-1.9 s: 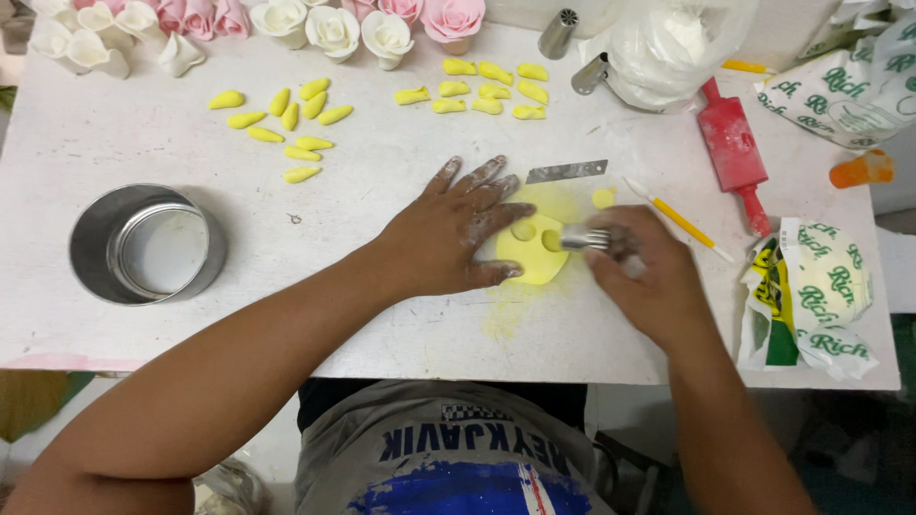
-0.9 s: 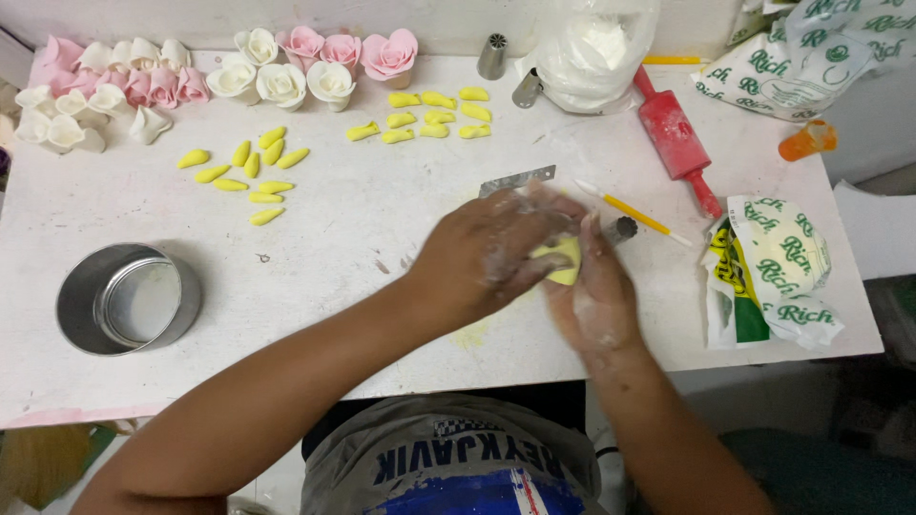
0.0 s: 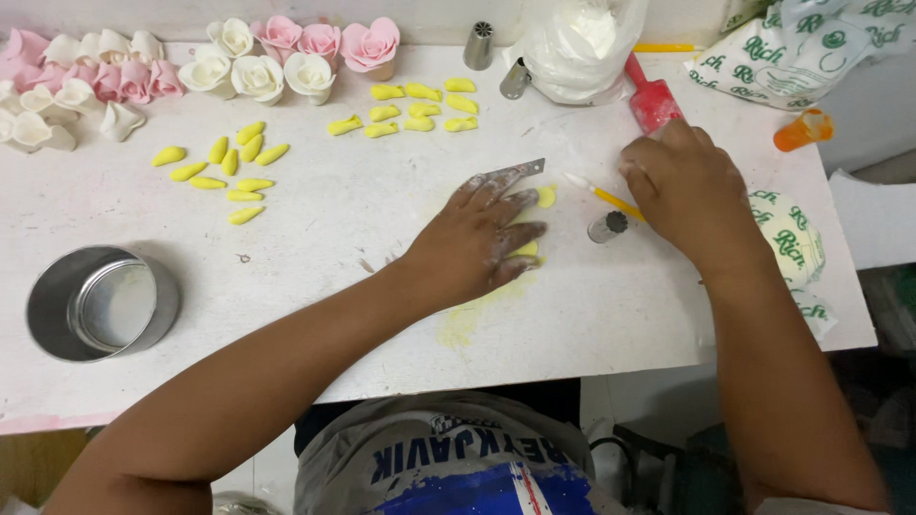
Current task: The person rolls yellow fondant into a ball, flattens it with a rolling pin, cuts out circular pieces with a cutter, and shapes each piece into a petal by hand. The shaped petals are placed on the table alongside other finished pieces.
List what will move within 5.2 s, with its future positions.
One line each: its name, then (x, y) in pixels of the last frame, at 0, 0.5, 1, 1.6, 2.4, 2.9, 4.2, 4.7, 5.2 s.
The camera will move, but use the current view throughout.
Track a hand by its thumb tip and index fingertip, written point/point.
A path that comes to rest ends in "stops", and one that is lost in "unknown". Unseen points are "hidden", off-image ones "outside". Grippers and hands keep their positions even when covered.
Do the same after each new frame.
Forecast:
yellow fondant sheet: (605, 192) (628, 166) stops
yellow fondant disc petal: (525, 252) (491, 291) (489, 290) (489, 286) (487, 283) (485, 290) stops
yellow-handled modelling tool: (620, 205) (616, 202) (566, 293) (530, 285) (523, 284) (567, 293) (529, 296) (548, 308) (528, 293)
left hand: (531, 265)/(542, 228) (480, 325)/(506, 272) (456, 310)/(467, 251) (482, 341)/(488, 273) (484, 335)/(485, 264) (489, 329)/(493, 262) (467, 334)/(483, 266) (473, 314)/(480, 255) (477, 328)/(487, 274)
right hand: (633, 170)/(633, 169) (626, 216)/(630, 199) (561, 302)/(558, 279) (543, 292)/(535, 280) (536, 288)/(521, 275) (569, 304)/(565, 283) (543, 306)/(532, 291) (545, 318)/(540, 296) (539, 301)/(534, 286)

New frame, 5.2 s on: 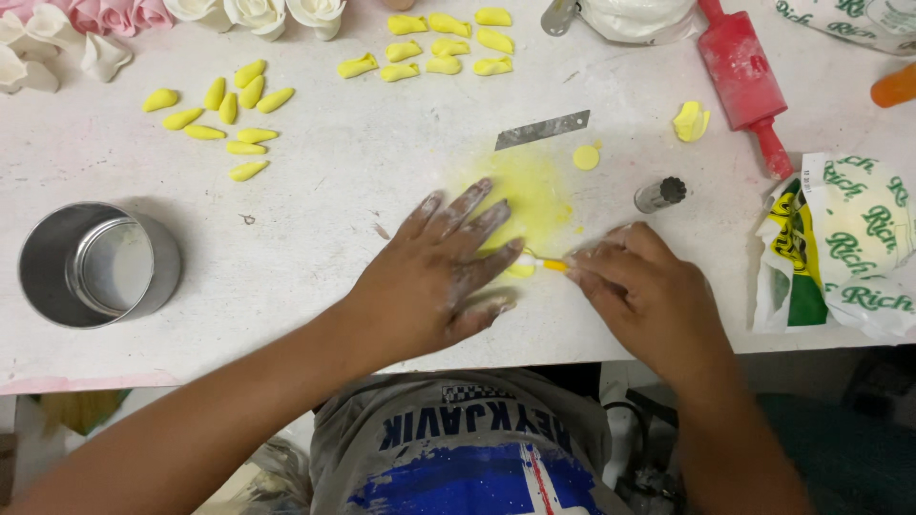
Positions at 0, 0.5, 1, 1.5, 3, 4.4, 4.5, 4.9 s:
yellow fondant disc petal: (520, 265) (515, 202) stops
yellow fondant disc petal: (585, 157) (585, 157) (596, 158) (496, 282) (496, 282) (489, 274) (494, 278) (494, 282)
yellow-handled modelling tool: (564, 267) (591, 284) (679, 246) (590, 285) (600, 276) (530, 292) (530, 277) (588, 284)
left hand: (506, 307)/(520, 245) (504, 307)/(529, 218) (593, 198)/(605, 131) (484, 324)/(491, 247) (500, 323)/(493, 259) (466, 333)/(489, 276) (474, 310)/(489, 257) (471, 352)/(470, 272)
right hand: (576, 277)/(570, 260) (586, 296)/(593, 270) (677, 256)/(698, 246) (586, 295)/(589, 281) (588, 286)/(592, 265) (550, 311)/(542, 295) (548, 288)/(541, 272) (584, 294)/(578, 269)

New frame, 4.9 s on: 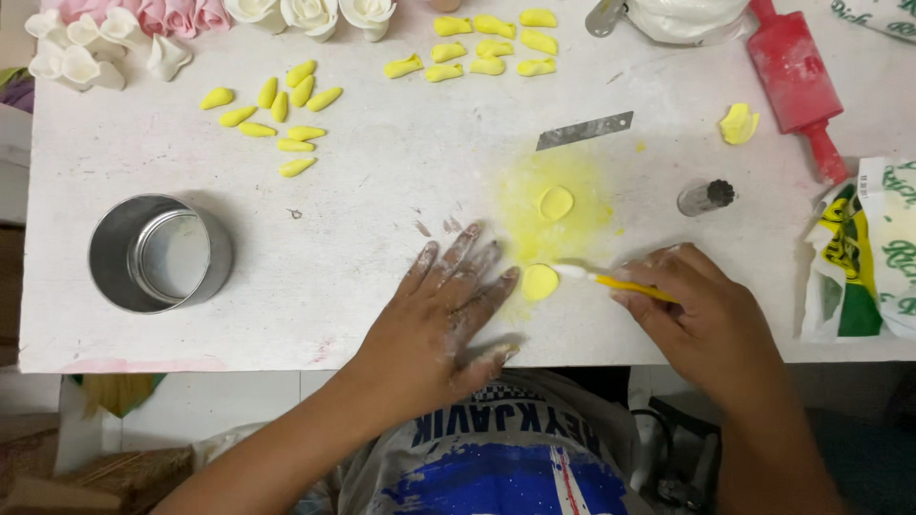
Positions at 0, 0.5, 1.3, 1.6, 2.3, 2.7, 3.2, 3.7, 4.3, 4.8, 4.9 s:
yellow fondant disc petal: (538, 282) (544, 282) (554, 259) stops
yellow-handled modelling tool: (631, 288) (578, 282) (629, 265) (660, 239) (714, 280) stops
left hand: (513, 351)/(515, 272) (527, 321)/(544, 260) (550, 301)/(539, 207) (533, 278)/(546, 198) (533, 333)/(547, 246) (540, 272)/(542, 191) (550, 255)/(560, 178) (469, 295)/(466, 205) (212, 298)/(175, 238) (416, 322)/(405, 220) (501, 316)/(512, 218)
right hand: (626, 298)/(620, 272) (602, 293)/(590, 278) (639, 276)/(639, 259) (670, 257)/(676, 235) (567, 313)/(571, 257) (601, 242)/(590, 193) (586, 259)/(578, 202) (593, 264)/(592, 192) (595, 255)/(599, 202) (599, 231)/(569, 213) (607, 236)/(571, 212)

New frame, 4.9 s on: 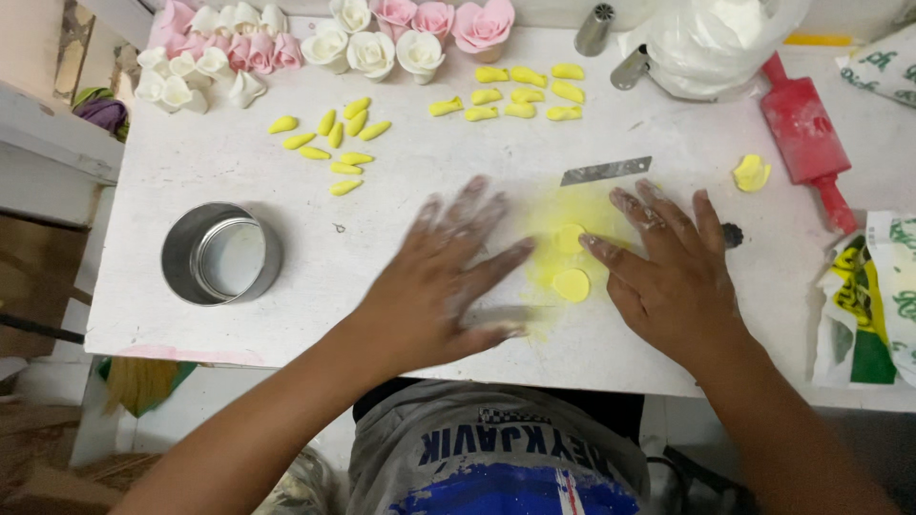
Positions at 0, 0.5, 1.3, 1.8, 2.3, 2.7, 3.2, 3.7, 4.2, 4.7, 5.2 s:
yellow fondant cone: (375, 130) (375, 130) (375, 130) (375, 130) (375, 130) (375, 130) (375, 130) (375, 130) (375, 130) (375, 130) (465, 180)
left hand: (518, 333)/(533, 243) (562, 306)/(576, 227) (562, 314)/(576, 246) (266, 281)/(234, 247) (274, 297)/(242, 235) (557, 362)/(575, 280) (562, 352)/(586, 283) (571, 342)/(586, 267) (574, 355)/(593, 266) (555, 323)/(585, 283) (371, 119)/(364, 127)
right hand: (621, 268)/(587, 244) (617, 270)/(590, 242) (624, 269)/(592, 241) (634, 260)/(596, 243) (626, 302)/(588, 284) (623, 312)/(589, 289) (626, 308)/(595, 291) (626, 305)/(597, 285) (635, 292)/(626, 254) (590, 290)/(539, 201) (625, 184)/(620, 159)

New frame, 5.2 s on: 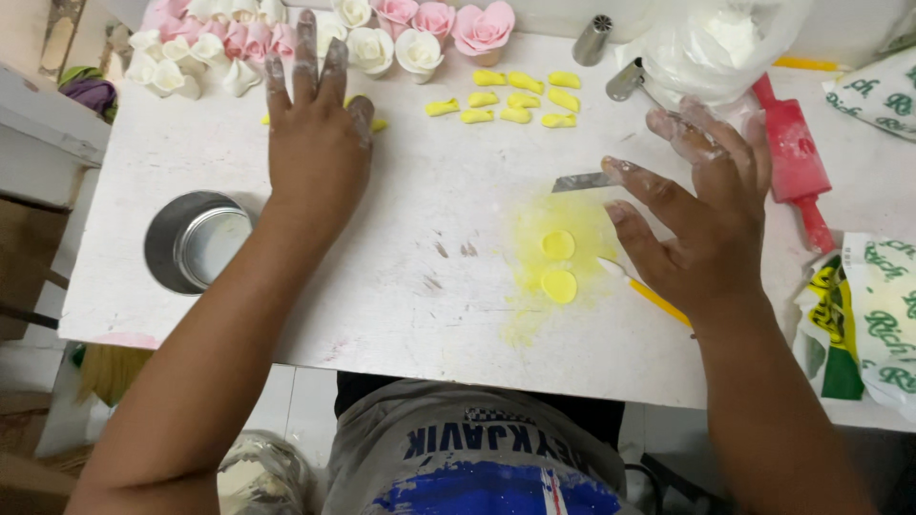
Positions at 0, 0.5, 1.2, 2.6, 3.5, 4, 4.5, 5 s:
yellow fondant disc petal: (557, 245) (557, 245) (557, 245) (560, 250) (572, 223) (574, 220) (566, 221) (576, 211)
yellow fondant cone: (459, 181) (563, 244) (566, 247) (555, 248) (565, 219) (566, 216) (558, 221) (563, 211)
left hand: (367, 115)/(360, 123) (549, 249)/(545, 240) (548, 248)/(546, 248) (551, 261)/(551, 231) (554, 226)/(559, 195) (551, 216)/(560, 189) (560, 226)/(561, 199) (572, 215)/(565, 190)
right hand: (616, 194)/(612, 169) (598, 207)/(598, 177) (593, 220)/(587, 190) (573, 259)/(568, 245) (580, 238)/(579, 183) (583, 228)/(588, 199) (581, 222)/(589, 205) (585, 233)/(592, 198)

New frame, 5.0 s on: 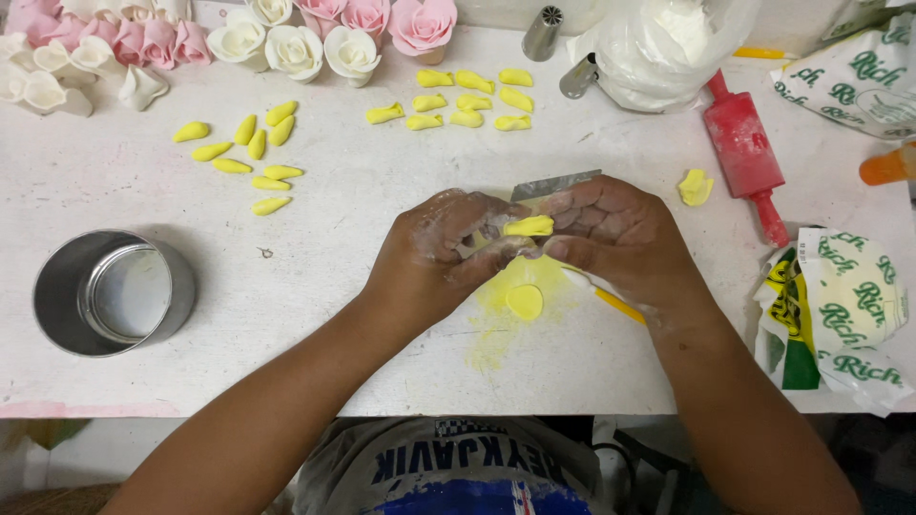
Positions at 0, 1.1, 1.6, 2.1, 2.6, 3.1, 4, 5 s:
yellow fondant disc petal: (531, 226) (537, 229) (552, 196) (567, 193) (528, 236) (520, 223) (535, 224) (548, 240)
yellow fondant cone: (517, 227) (524, 229) (538, 202) (567, 204) (523, 233) (508, 224) (522, 224) (539, 239)
left hand: (526, 237)/(517, 209) (521, 243)/(522, 203) (534, 231)/(524, 195) (519, 229)/(526, 184) (533, 263)/(537, 217) (515, 241)/(516, 207) (526, 243)/(535, 207) (533, 258)/(542, 222)
right hand: (542, 249)/(547, 210) (546, 248)/(555, 213) (554, 207)/(546, 178) (584, 196)/(566, 187) (545, 231)/(539, 155) (546, 223)/(559, 141) (547, 243)/(568, 215) (573, 230)/(579, 129)

